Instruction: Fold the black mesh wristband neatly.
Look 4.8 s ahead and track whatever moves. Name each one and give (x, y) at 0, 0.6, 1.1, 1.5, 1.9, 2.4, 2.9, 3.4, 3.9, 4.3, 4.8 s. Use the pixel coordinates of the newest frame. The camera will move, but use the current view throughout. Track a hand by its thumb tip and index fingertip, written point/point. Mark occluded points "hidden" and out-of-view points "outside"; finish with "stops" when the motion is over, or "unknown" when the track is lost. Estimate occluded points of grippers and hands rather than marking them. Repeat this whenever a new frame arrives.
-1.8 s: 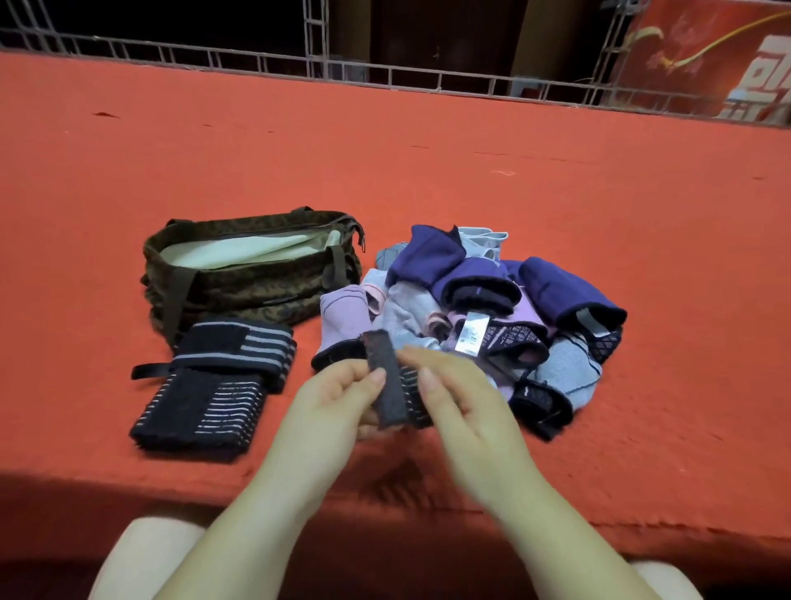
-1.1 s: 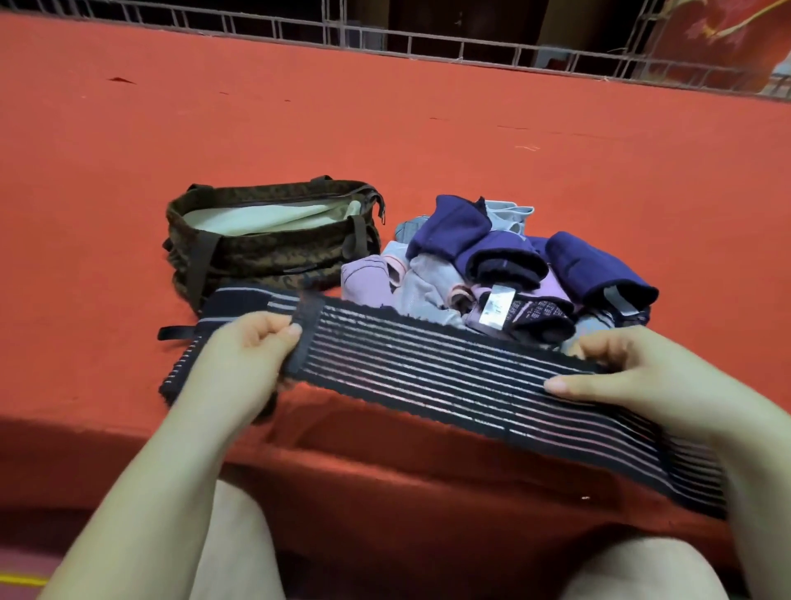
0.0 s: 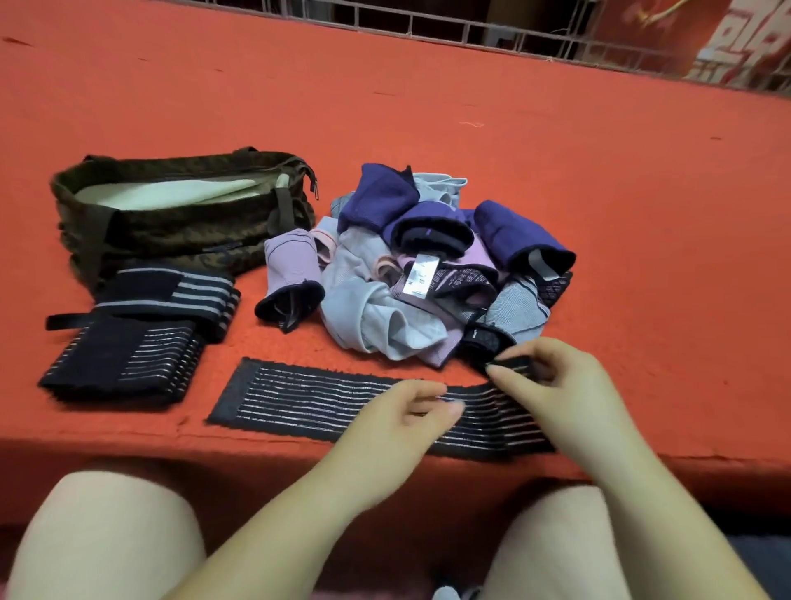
black wrist wrap with thin white stripes: (377, 406) (302, 391) (289, 394) (293, 404) (293, 394) (311, 386) (263, 393) (302, 389) (280, 376) (144, 350) (124, 360)
left hand: (461, 407)/(457, 391) (273, 377)/(283, 360) (238, 388)/(235, 373) (243, 426)/(241, 404) (356, 405)/(362, 397) (309, 369)/(315, 375) (228, 385)/(223, 363) (269, 414)/(256, 399) (262, 368)/(252, 356) (99, 315)/(93, 317) (82, 343)/(89, 325)
right hand: (487, 371)/(493, 366) (289, 449)/(281, 334) (269, 437)/(258, 345) (265, 437)/(268, 372) (395, 416)/(403, 389) (314, 431)/(308, 367) (255, 398)/(267, 354) (306, 394)/(306, 346) (289, 373)/(289, 363) (141, 332)/(179, 322) (118, 359)/(138, 338)

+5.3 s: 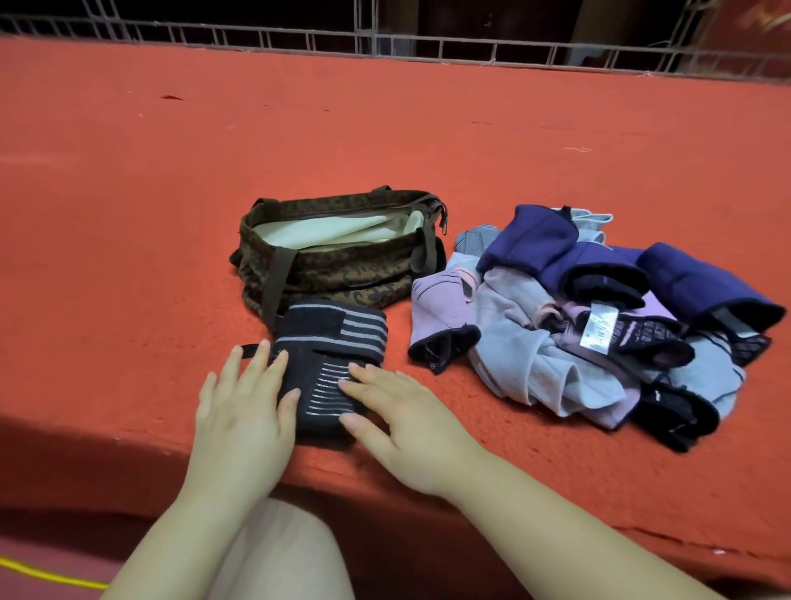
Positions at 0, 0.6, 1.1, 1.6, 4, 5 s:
black wrist wrap with thin white stripes: (318, 388) (302, 383) stops
black and pink mesh wristband: (442, 318) (446, 306) (472, 415) (496, 453) (570, 415) (592, 441)
left hand: (290, 389)/(282, 354) (447, 318)/(440, 306) (479, 363)/(482, 371) (531, 413)/(516, 377) (426, 347)/(424, 402) (581, 471)/(580, 421)
right hand: (343, 417)/(335, 376) (457, 306)/(473, 298) (484, 372)/(474, 361) (507, 452)/(508, 402) (761, 414)/(728, 430) (658, 432)/(622, 426)

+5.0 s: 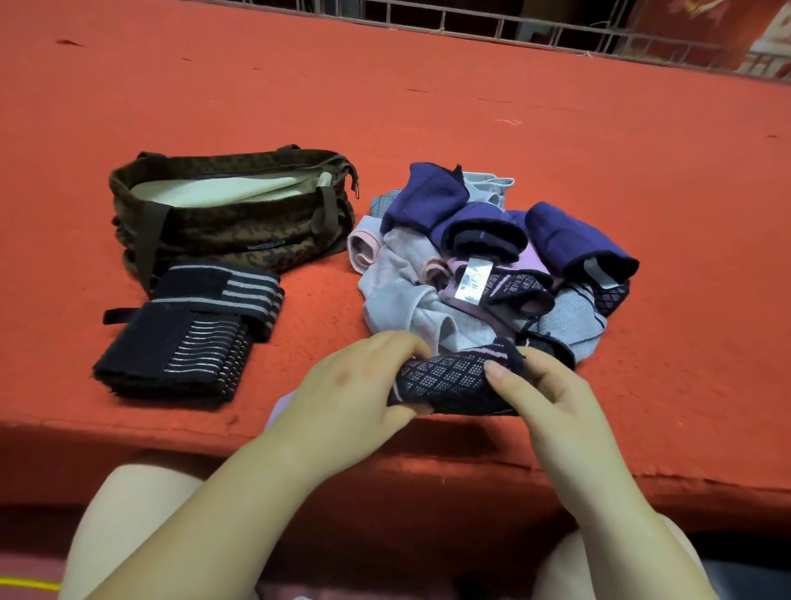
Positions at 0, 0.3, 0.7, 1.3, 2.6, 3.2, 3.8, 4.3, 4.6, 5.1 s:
black and pink mesh wristband: (447, 384) (447, 392) (430, 415) (427, 414) (427, 430) (428, 429) (419, 418) (414, 419) (414, 412) (380, 395)
left hand: (431, 411)/(432, 364) (442, 437)/(414, 383) (356, 411)/(350, 395) (337, 364)/(354, 364) (397, 441)/(386, 421) (357, 415)/(347, 413) (321, 380)/(329, 357) (343, 455)/(347, 431) (336, 411)/(331, 416) (348, 393)/(333, 379)
right hand: (488, 367)/(468, 366) (477, 357)/(475, 350) (555, 345)/(544, 351) (550, 347)/(540, 351) (466, 437)/(471, 422) (499, 415)/(514, 419) (495, 388)/(500, 375) (446, 455)/(445, 412) (379, 452)/(383, 432) (413, 384)/(412, 387)

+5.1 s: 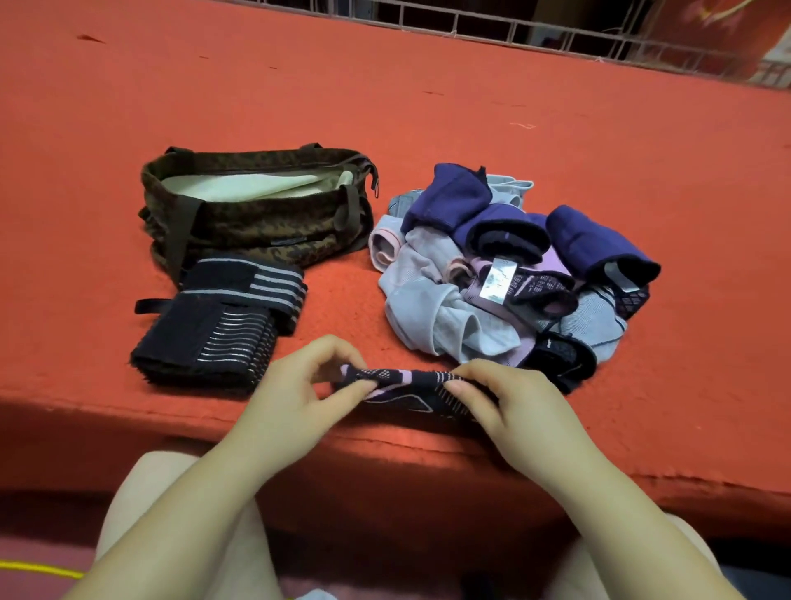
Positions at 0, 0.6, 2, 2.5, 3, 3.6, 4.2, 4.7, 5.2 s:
black and pink mesh wristband: (410, 390) (436, 393) (453, 430) (480, 447) (488, 450) (440, 446) (376, 422) (377, 413) (375, 424)
left hand: (380, 387)/(365, 373) (323, 353)/(317, 350) (350, 439)/(351, 405) (488, 394)/(461, 378) (476, 402)/(454, 377) (434, 405)/(442, 396) (344, 386)/(326, 388) (335, 372)/(322, 370) (394, 388)/(385, 363)
right hand: (441, 380)/(440, 383) (528, 407)/(530, 404) (342, 457)/(348, 442) (480, 439)/(500, 432) (518, 436)/(538, 427) (467, 418)/(464, 363) (416, 401)/(440, 406) (416, 387)/(437, 380) (404, 393)/(414, 368)

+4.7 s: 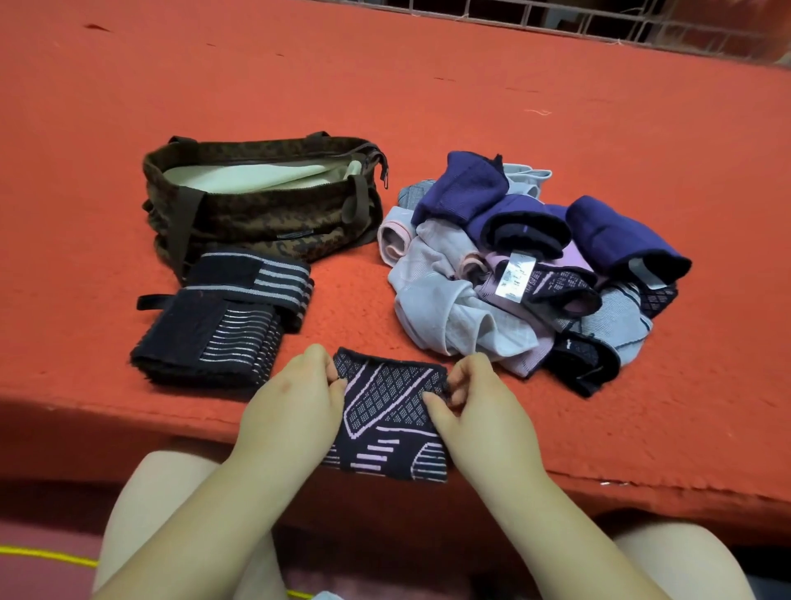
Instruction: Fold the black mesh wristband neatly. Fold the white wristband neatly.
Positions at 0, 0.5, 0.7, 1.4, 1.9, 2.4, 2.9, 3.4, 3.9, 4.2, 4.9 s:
black and pink mesh wristband: (386, 416) (383, 427) (383, 430) (307, 302) (367, 332) (362, 330) (359, 326) (348, 329) stops
white patterned wristband: (460, 320) (460, 320) (460, 320) (460, 320) (460, 320) (460, 320) (460, 320) (474, 306) (546, 344) (503, 505) outside
left hand: (342, 372)/(329, 370) (403, 389)/(393, 362) (405, 391)/(387, 374) (281, 264)/(251, 276) (332, 299)/(345, 264) (323, 310)/(330, 273) (362, 338)/(342, 298) (461, 315)/(459, 266) (483, 310)/(478, 325) (467, 405)/(432, 414) (327, 440)/(340, 442)
right hand: (427, 388)/(449, 382) (414, 395)/(424, 369) (402, 423)/(437, 389) (350, 272)/(366, 276) (405, 296)/(419, 301) (386, 292)/(402, 281) (376, 328)/(377, 292) (483, 326)/(494, 301) (543, 346)/(536, 341) (493, 425)/(490, 410) (534, 476)/(533, 496)

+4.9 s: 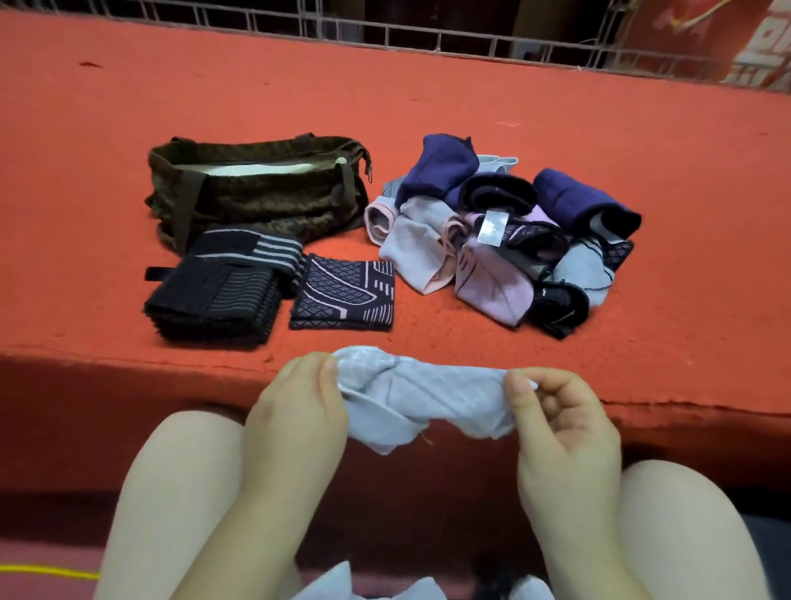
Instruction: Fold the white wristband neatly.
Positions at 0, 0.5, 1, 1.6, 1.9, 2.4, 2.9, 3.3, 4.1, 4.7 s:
white patterned wristband: (423, 396) (446, 416) (472, 439) (471, 364) (465, 375) (439, 371) (443, 385) (458, 430) (475, 354) (481, 362)
left hand: (327, 360)/(338, 374) (259, 343)/(274, 360) (463, 409)/(442, 406) (383, 338)/(372, 338) (391, 377)/(389, 359) (373, 342)/(376, 349) (404, 366)/(387, 355) (392, 327)/(410, 338) (412, 357)/(419, 322) (394, 393)/(387, 384)
right hand: (508, 370)/(508, 386) (607, 357)/(603, 373) (537, 334)/(534, 341) (572, 325)/(574, 307) (445, 362)/(457, 297) (430, 329)/(427, 300) (409, 368)/(430, 357) (429, 382)/(468, 365) (512, 344)/(518, 301) (435, 423)/(437, 375)

